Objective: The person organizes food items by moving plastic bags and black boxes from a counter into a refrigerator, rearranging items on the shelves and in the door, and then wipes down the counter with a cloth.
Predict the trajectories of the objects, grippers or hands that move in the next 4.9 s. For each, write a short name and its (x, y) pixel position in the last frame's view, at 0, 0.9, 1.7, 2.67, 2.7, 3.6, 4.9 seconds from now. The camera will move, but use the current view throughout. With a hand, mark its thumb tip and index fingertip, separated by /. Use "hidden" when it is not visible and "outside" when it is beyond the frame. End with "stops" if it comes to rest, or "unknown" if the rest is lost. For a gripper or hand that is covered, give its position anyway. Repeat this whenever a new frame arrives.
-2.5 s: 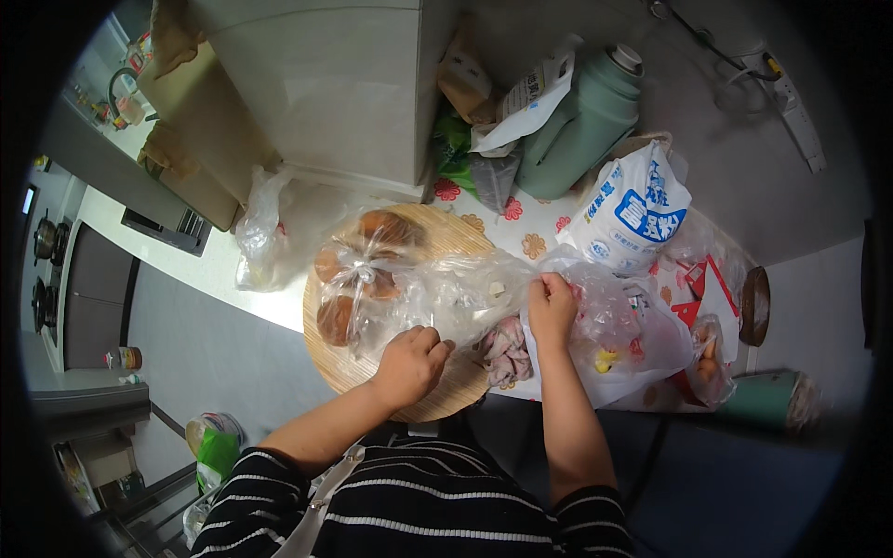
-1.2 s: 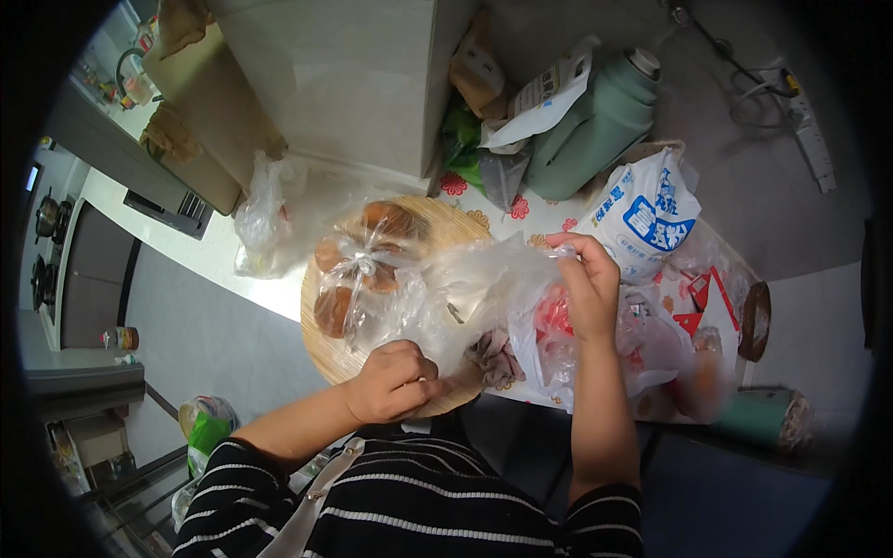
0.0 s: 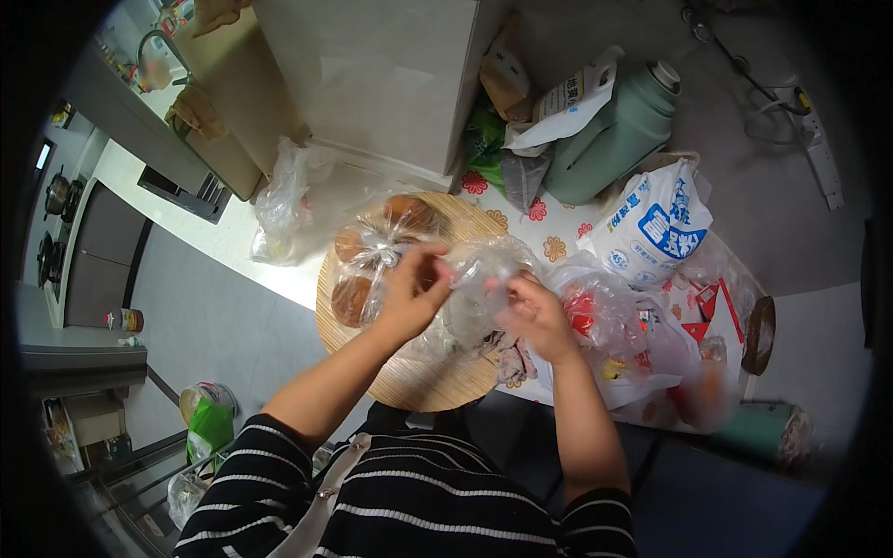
clear plastic bag of white dough: (477, 296) (490, 275) (491, 284) (500, 291) (496, 291) (591, 341) (608, 553)
left hand: (454, 272)/(445, 252) (478, 308)/(485, 307) (496, 247)/(506, 229) (514, 264)/(522, 243) (514, 264)/(522, 243) (630, 300)/(636, 293) (625, 551)/(627, 550)
right hand: (500, 309)/(500, 279) (541, 254)/(552, 231) (575, 234)/(564, 231) (486, 295)/(561, 256) (483, 293)/(564, 249) (610, 393)/(654, 364) outside

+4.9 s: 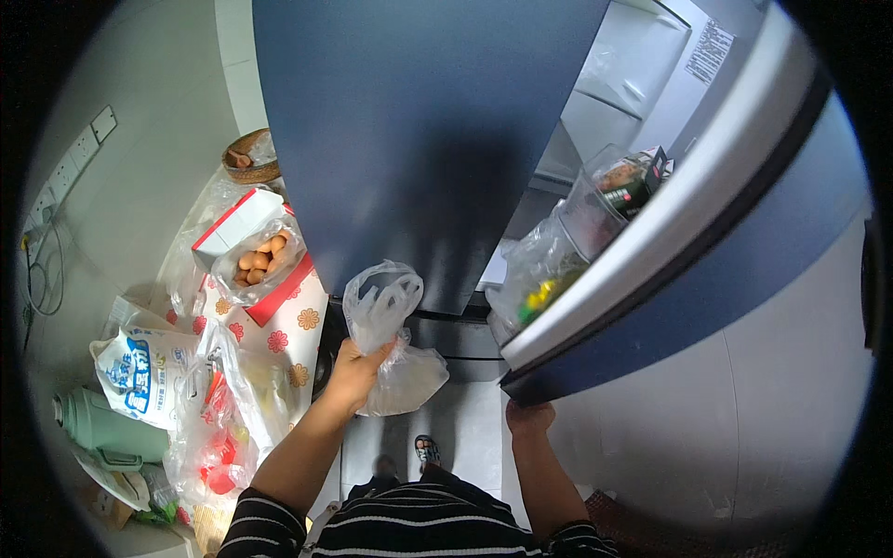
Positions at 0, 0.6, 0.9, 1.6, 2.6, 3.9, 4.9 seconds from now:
clear plastic bag of white dough: (398, 363) (437, 348) (450, 344) (418, 430) (428, 432) (623, 275) (542, 337)
dark blue refrigerator door with sticker: (670, 237) (687, 266) (687, 270) (698, 251) (729, 169) stops
plain dark blue refrigerator door: (412, 139) (412, 139) (406, 150) (422, 197) (201, 170) stops
left hand: (392, 341)/(395, 333) (437, 321)/(441, 322) (442, 314)/(446, 315) (424, 425)/(417, 410) (427, 431)/(430, 391) (520, 334)/(526, 310) (501, 304)/(545, 324)
right hand: (543, 394)/(537, 380) (562, 399)/(556, 391) (542, 415)/(524, 410) (529, 404)/(512, 401) (504, 397)/(506, 385) (660, 243)/(660, 237) (560, 319)/(561, 314)

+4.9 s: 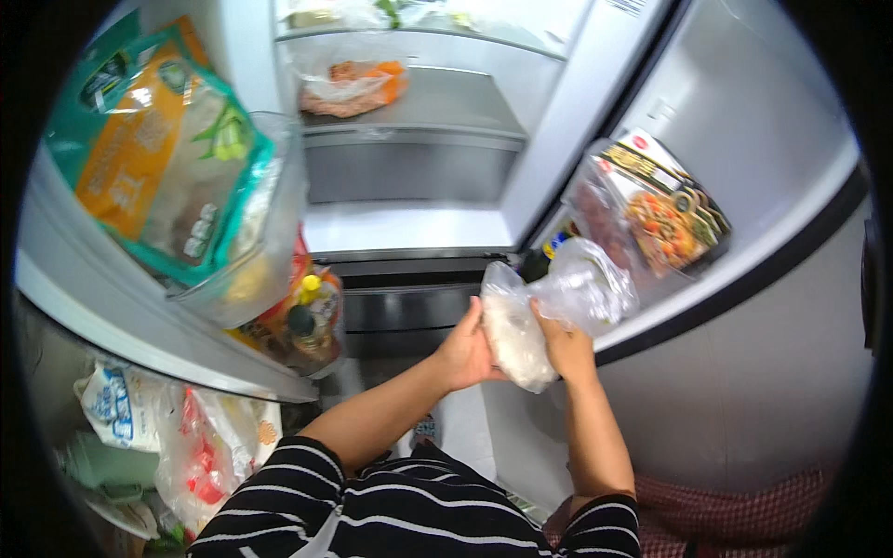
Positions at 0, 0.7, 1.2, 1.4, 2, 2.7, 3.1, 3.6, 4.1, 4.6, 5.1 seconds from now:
clear plastic bag of white dough: (523, 328) (489, 305) (535, 305) (715, 227) (859, 289) (820, 189) (795, 151) (756, 148) (732, 204) stops
stack of black curry boxes: (663, 206) (663, 206) (663, 206) (661, 212) (658, 223) (652, 219) (673, 177) (593, 48) (638, 108) (781, 58) hidden
left hand: (477, 294)/(525, 312) (423, 352)/(428, 348) (485, 342)/(475, 303) (579, 254)/(571, 190) (657, 244)/(707, 230) (617, 219)/(654, 201) (641, 184)/(685, 149) (551, 91)/(583, 18) (587, 126)/(637, 65) unknown
right hand: (542, 310)/(544, 302) (501, 280)/(502, 279) (539, 278)/(540, 260) (722, 150)/(698, 132) unknown

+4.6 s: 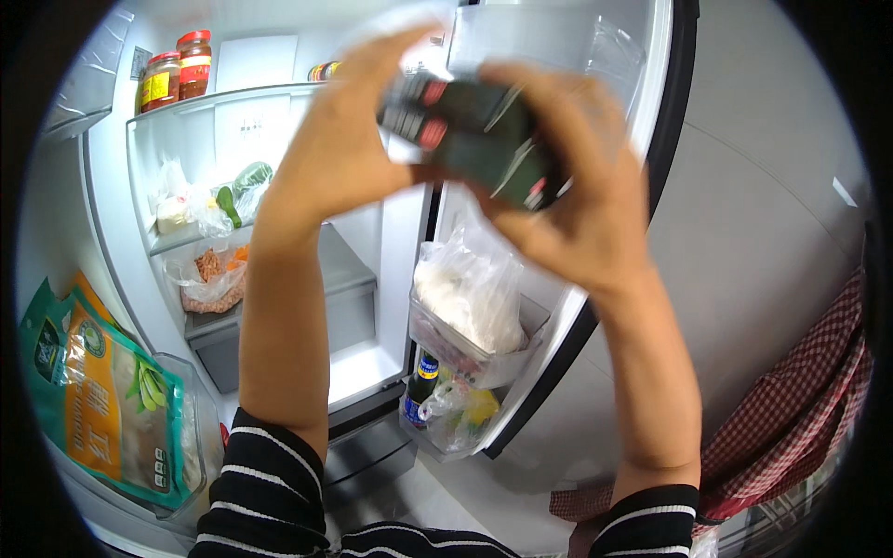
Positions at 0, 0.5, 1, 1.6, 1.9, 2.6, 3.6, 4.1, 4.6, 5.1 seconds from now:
clear plastic bag of white dough: (472, 296) (472, 296) (472, 296) (472, 296) (472, 296) (498, 329) (495, 330) (473, 324) stops
stack of black curry boxes: (474, 137) outside (563, 24) (544, 59) stops
left hand: (454, 148)/(437, 50) outside outside (425, 77)/(425, 77) (471, 248)/(453, 210) (492, 327)/(495, 290) (474, 306)/(482, 284) (389, 498)/(384, 490) outside unknown
right hand: (506, 175)/(497, 70) outside outside outside (543, 238)/(547, 194) (518, 286)/(519, 282) (527, 299)/(520, 292) (584, 394)/(624, 383) outside unknown

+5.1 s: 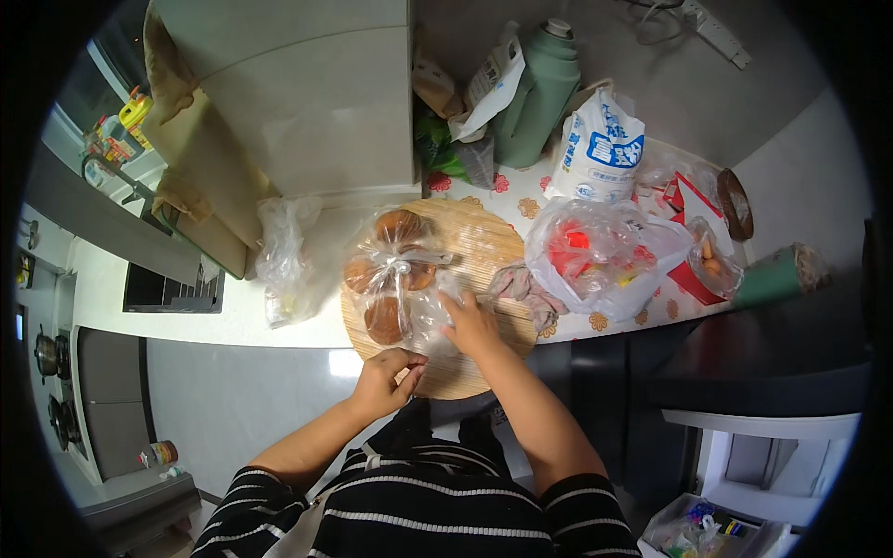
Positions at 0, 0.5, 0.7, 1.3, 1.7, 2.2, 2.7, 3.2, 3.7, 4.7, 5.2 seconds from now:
small clear plastic bag of food: (430, 318) (621, 393) (680, 443) (698, 530) hidden hidden hidden hidden hidden hidden hidden
clear plastic bag of brown buns: (388, 272) (388, 272) (388, 272) (388, 272) (388, 272) (388, 272) (388, 272) (388, 272) (388, 272) (480, 287) (723, 478)
plain dark blue refrigerator door: (774, 363) (774, 363) (774, 363) (817, 355) (825, 356) (805, 357) stops
left hand: (421, 370)/(422, 362) (570, 429)/(600, 345) (628, 437)/(648, 410) (708, 476)/(745, 456) (708, 477)/(745, 447) (754, 524)/(783, 505) unknown
right hand: (448, 331)/(447, 295) (612, 396)/(607, 387) (676, 443)/(679, 432) (677, 530)/(690, 525) unknown

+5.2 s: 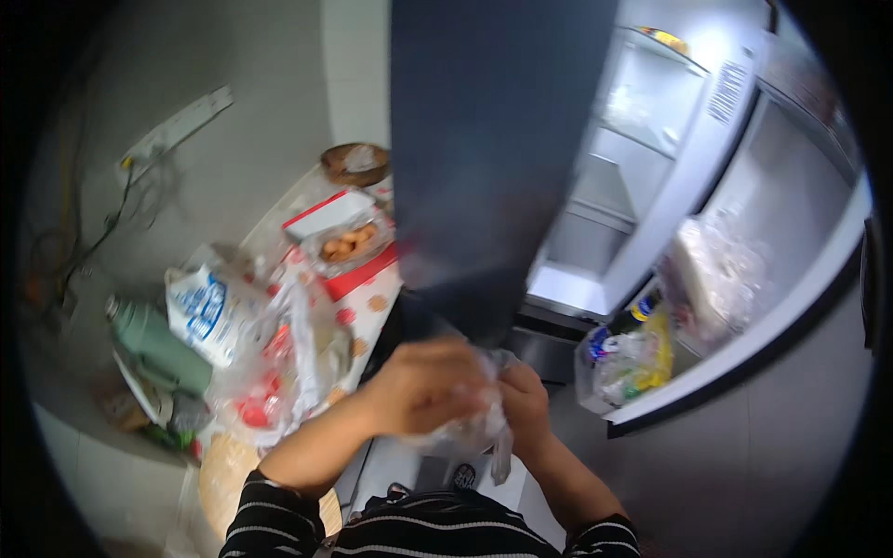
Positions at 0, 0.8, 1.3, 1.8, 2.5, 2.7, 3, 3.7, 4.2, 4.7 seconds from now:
clear plastic bag of brown buns: (467, 412) (565, 341) (558, 210) (575, 170) (584, 154) (584, 154) (584, 154) (584, 154) (584, 154) hidden
dark blue refrigerator door with sticker: (781, 230) (781, 230) (781, 230) (781, 230) (781, 230) (781, 230) (791, 214) (777, 169) (711, 117) (707, 130)
plain dark blue refrigerator door: (488, 153) (471, 106) (318, 76) (318, 76) (318, 76) (318, 76) (318, 76) (301, 83) (356, 85) (484, 85)
left hand: (483, 397)/(496, 375) (534, 367)/(547, 339) (558, 233)/(543, 202) (554, 176)/(567, 186) (553, 193)/(550, 190) (530, 243)/(521, 209) (376, 270)/(345, 235) (282, 268)/(252, 250) (402, 304)/(325, 270) (539, 258)/(526, 222)
right hand: (482, 398)/(483, 388) (569, 334)/(577, 334) (584, 217)/(583, 221) (565, 189)/(586, 179) (587, 260)/(615, 234) (706, 357)/(735, 366) (754, 377)/(763, 377) (647, 350)/(712, 345) (591, 289)/(651, 276) (571, 278)/(616, 251)

